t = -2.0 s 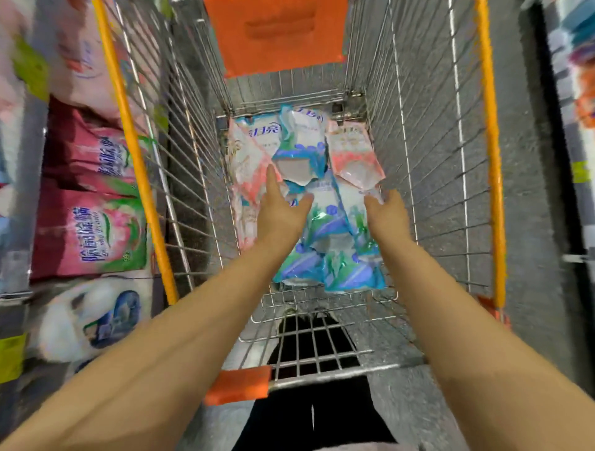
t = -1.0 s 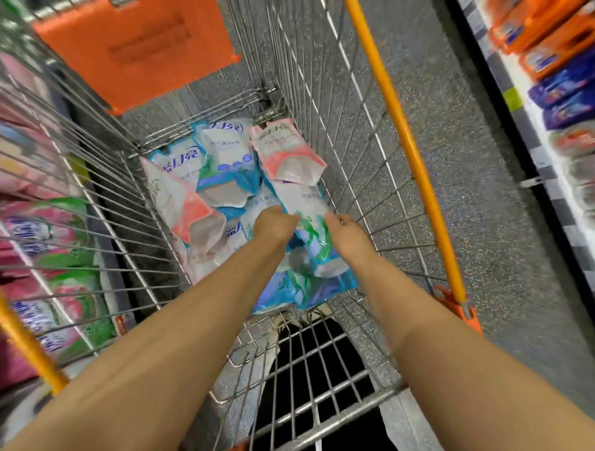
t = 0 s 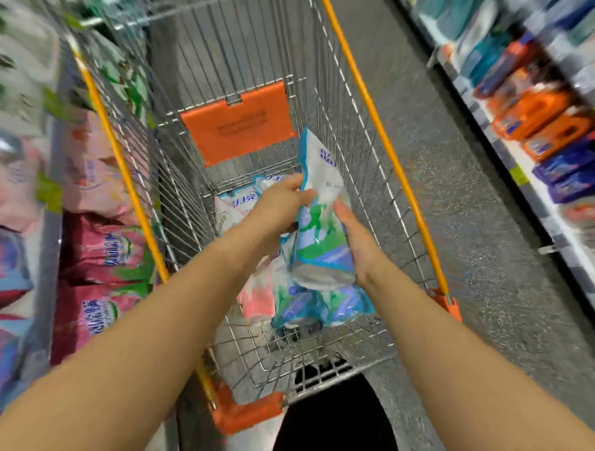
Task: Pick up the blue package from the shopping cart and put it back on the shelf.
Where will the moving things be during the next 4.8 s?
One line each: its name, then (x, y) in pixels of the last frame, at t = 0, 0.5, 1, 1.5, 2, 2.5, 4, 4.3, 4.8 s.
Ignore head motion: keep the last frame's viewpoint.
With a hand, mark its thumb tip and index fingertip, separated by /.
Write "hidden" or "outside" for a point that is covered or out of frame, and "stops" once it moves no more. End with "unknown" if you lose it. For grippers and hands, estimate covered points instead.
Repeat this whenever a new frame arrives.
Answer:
blue and white detergent pouch: (323, 214) outside hidden hidden hidden hidden hidden hidden hidden
right hand: (326, 205)/(308, 207) outside unknown

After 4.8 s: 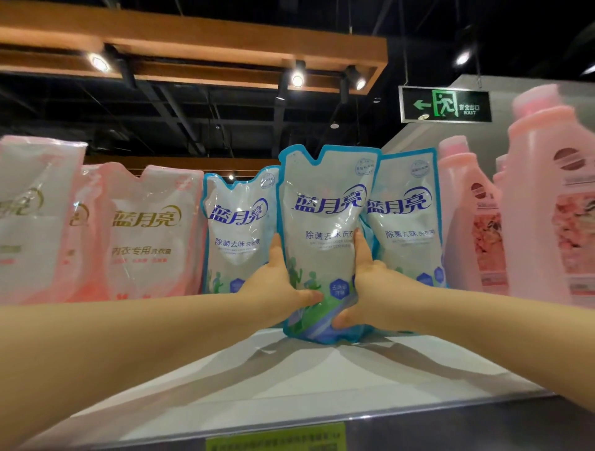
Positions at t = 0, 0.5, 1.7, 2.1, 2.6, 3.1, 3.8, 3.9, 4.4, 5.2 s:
blue and white detergent pouch: (324, 244) (325, 243) (340, 239) (340, 239) (340, 239) (327, 247) (323, 252) (323, 252) (329, 250) (443, 233)
left hand: (319, 294)/(277, 230) (309, 283)/(266, 220) (394, 339)/(334, 375) (449, 341)/(388, 411) (342, 249)/(311, 221) (298, 180)/(281, 181) (281, 172)/(272, 188) (279, 174)/(270, 190) (280, 169)/(269, 186) (335, 181)/(282, 136)
right hand: (328, 320)/(354, 223) (331, 310)/(353, 222) outside unknown

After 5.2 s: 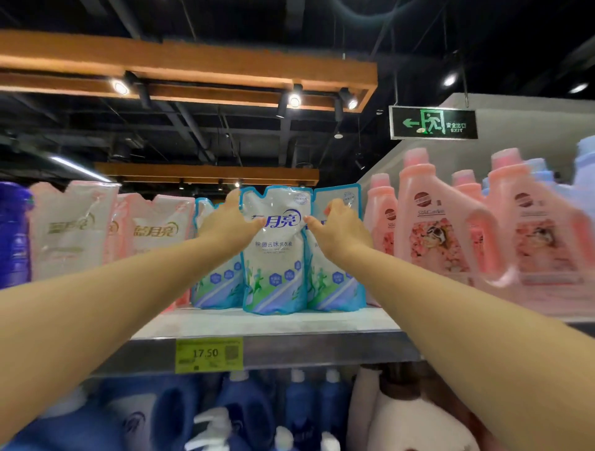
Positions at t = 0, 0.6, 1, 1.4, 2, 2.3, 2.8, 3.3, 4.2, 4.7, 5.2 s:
left hand: (262, 215)/(235, 186) (366, 294)/(322, 223) unknown
right hand: (308, 211)/(329, 212) (375, 273)/(404, 253) unknown

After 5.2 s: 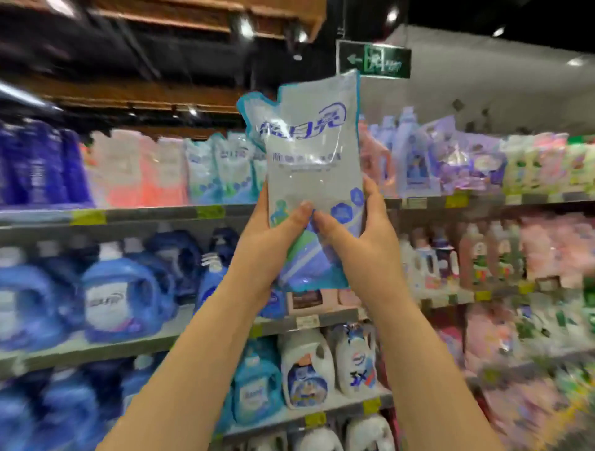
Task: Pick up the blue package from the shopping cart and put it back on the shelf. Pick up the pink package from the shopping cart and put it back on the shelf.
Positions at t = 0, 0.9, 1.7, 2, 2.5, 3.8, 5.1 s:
blue and white detergent pouch: (311, 184) (162, 138) (185, 163) (186, 169) (186, 168) (195, 169) (195, 169)
left hand: (318, 201)/(298, 170) (168, 134)/(156, 118) (185, 163)/(178, 148) (179, 153)/(179, 146) (179, 152)/(179, 152) (198, 190)/(189, 188) (195, 195)/(187, 190)
right hand: (311, 213)/(345, 174) (166, 132)/(170, 134) (185, 165)/(192, 164) (183, 168)/(193, 169) (189, 184)/(195, 179) (199, 187)/(213, 161) (198, 196)/(215, 177)

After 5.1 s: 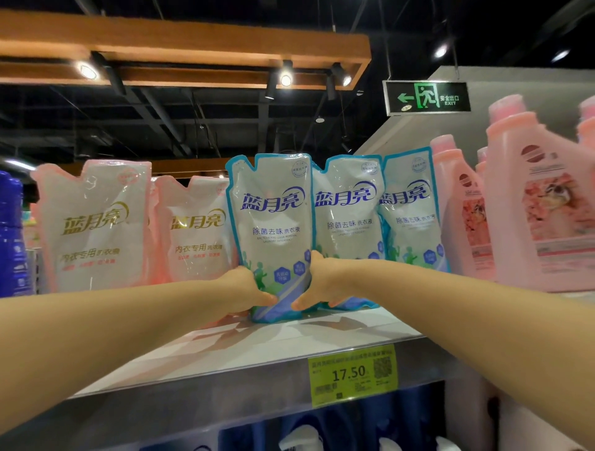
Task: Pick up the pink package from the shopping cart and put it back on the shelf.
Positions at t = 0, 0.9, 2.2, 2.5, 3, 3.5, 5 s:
blue and white detergent pouch: (274, 237) (292, 235) stops
left hand: (276, 296)/(254, 284) (299, 267)/(295, 271) unknown
right hand: (289, 303)/(314, 252) (354, 294)/(347, 254) unknown

